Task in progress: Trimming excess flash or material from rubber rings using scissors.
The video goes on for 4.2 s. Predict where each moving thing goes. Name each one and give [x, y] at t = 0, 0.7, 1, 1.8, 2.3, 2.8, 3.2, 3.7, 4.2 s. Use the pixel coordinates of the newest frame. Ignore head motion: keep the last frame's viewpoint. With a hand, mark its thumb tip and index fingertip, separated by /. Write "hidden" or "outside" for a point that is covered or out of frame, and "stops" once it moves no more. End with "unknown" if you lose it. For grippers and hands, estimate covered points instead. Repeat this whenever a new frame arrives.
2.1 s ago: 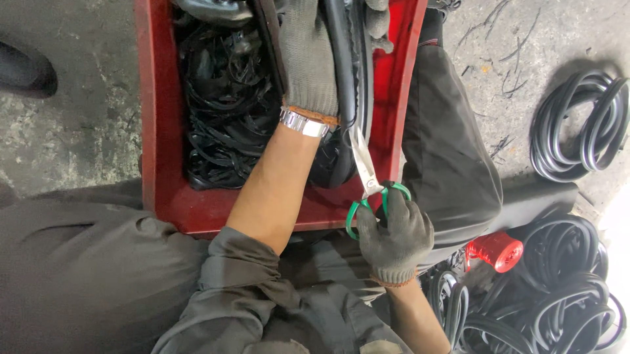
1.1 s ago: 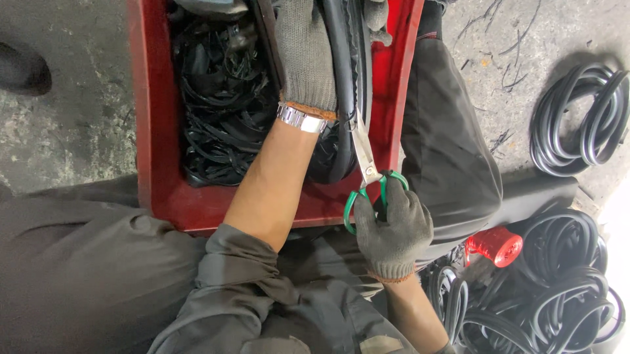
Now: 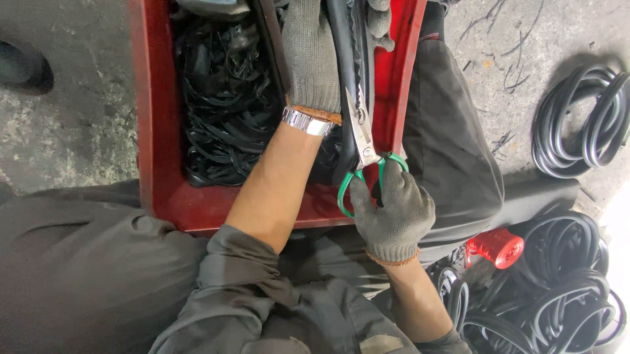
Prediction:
green-handled scissors: [367, 153] [372, 166] [376, 173] [374, 160] [375, 144] [371, 124] [377, 152] [375, 131] [381, 114]
left hand: outside outside outside outside outside outside/[362, 1] outside/[374, 9] outside/[366, 4] outside/[365, 19]
right hand: [356, 177]/[381, 155] [363, 189]/[390, 168] [364, 196]/[392, 178] [364, 183]/[389, 167] [365, 173]/[393, 154] [361, 158]/[390, 136] [367, 180]/[391, 163] [363, 164]/[391, 153] [369, 150]/[400, 137]

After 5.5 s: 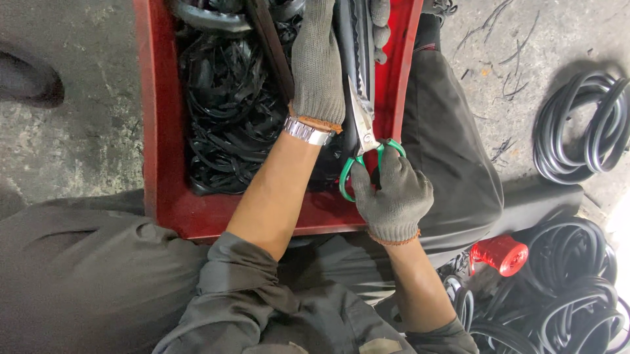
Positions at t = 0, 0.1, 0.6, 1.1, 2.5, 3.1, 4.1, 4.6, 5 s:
green-handled scissors: [367, 139] [368, 138] [368, 131] [368, 114] [381, 180] [343, 144] [356, 135] [368, 123] [365, 113]
bunch of black rubber rings: [355, 57] [355, 57] [352, 55] [352, 51] [359, 64] [335, 49] [343, 47] [363, 48] [352, 47]
left hand: outside outside outside/[360, 1] [329, 8]/[369, 15] [324, 1]/outside outside outside [339, 19]/[344, 1] [325, 9]/outside
right hand: [355, 162]/[378, 143] [356, 162]/[381, 142] [356, 159]/[386, 139] [356, 144]/[387, 127] [374, 201]/[387, 181] [330, 165]/[367, 145] [344, 162]/[369, 146] [350, 148]/[386, 126] [353, 143]/[381, 122]

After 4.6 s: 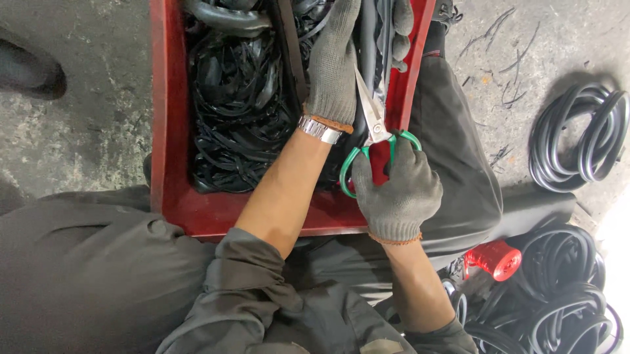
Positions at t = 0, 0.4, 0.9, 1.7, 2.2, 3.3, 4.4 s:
green-handled scissors: [378, 130] [375, 120] [385, 133] [376, 149] [380, 134] [382, 171] [390, 128]
bunch of black rubber rings: [374, 54] [365, 53] [368, 56] [370, 59] [367, 56] [371, 67] [377, 61]
left hand: [352, 24]/[358, 6] [340, 14]/[360, 3] [338, 12]/[357, 1] [343, 19]/outside [338, 8]/[362, 2] [337, 4]/[370, 7] [351, 4]/[393, 25]
right hand: [359, 154]/[395, 134] [362, 149]/[391, 130] [374, 158]/[398, 147] [358, 172]/[389, 153] [366, 161]/[395, 143] [372, 195]/[396, 177] [376, 159]/[403, 145]

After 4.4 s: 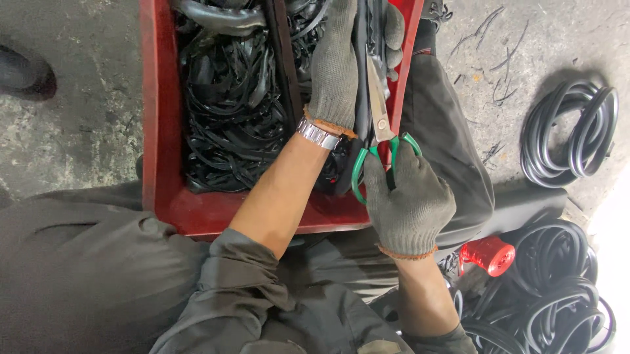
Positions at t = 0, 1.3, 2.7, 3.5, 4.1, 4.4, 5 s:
green-handled scissors: [382, 126] [379, 121] [375, 144] [379, 117] [394, 87] [405, 121] [392, 138]
bunch of black rubber rings: [368, 59] [364, 58] [373, 53] [370, 54] [379, 56] stops
left hand: [341, 1]/[383, 22] [340, 7]/[377, 20] [354, 33]/outside [347, 9]/outside [354, 7]/[400, 28] [352, 9]/[392, 16] [345, 17]/outside
right hand: [369, 157]/[395, 143] [365, 152]/[394, 141] [358, 168]/[389, 149] [362, 145]/[389, 139] [377, 118]/[400, 108] [394, 149]/[416, 132] [375, 165]/[403, 154]

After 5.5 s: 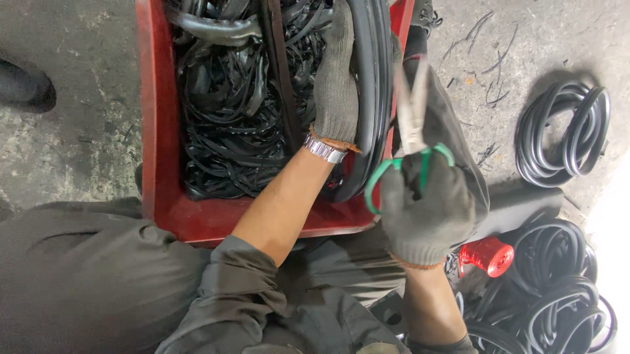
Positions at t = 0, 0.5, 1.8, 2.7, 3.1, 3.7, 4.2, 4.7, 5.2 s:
green-handled scissors: [412, 140] [382, 157] [387, 149] [399, 121] [395, 115] [403, 163] [373, 203] [359, 202] [375, 169]
bunch of black rubber rings: [375, 71] [370, 69] [371, 69] [377, 75] [371, 77] [377, 80] [345, 85] [333, 81] [344, 94]
left hand: [340, 29]/[367, 17] [337, 32]/[358, 18] [336, 48]/[348, 27] [341, 49]/[358, 30] [335, 41]/[373, 40] outside [341, 6]/outside [323, 1]/outside [344, 74]/[338, 32]
right hand: [388, 168]/[413, 165] [366, 182]/[403, 167] [369, 179]/[404, 163] [386, 155]/[414, 139] [384, 154]/[405, 142] [397, 186]/[407, 168] [373, 230]/[378, 206] [355, 227]/[366, 211] [369, 199]/[376, 186]

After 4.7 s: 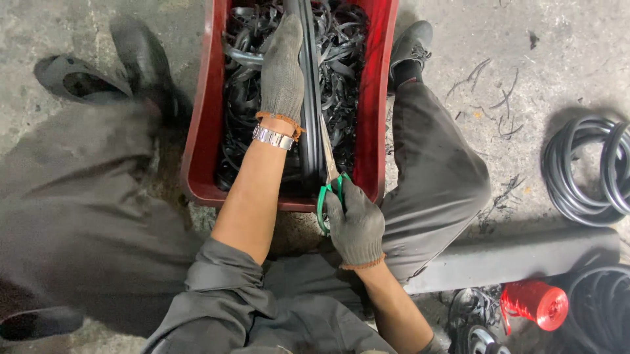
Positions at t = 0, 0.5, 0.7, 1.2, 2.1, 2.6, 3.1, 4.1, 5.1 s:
green-handled scissors: [332, 169] [329, 126] [340, 100] [361, 134] [319, 141] [323, 115] [327, 79] [344, 138] [324, 154]
bunch of black rubber rings: [311, 84] [307, 79] [312, 81] [336, 27] [300, 52] [308, 51] [314, 50] [328, 47] [311, 63]
left hand: [289, 24]/[294, 12] [298, 59]/[302, 42] [299, 50]/[307, 35] outside [279, 1]/outside [292, 1]/outside [302, 17]/outside outside [297, 21]/[302, 11]
right hand: [330, 192]/[340, 178] [324, 147]/[334, 143] [338, 130]/[345, 120] [360, 152]/[359, 148] [317, 162]/[329, 145] [319, 139]/[330, 126] [323, 103]/[330, 103] [348, 156]/[347, 152] [324, 176]/[332, 163]

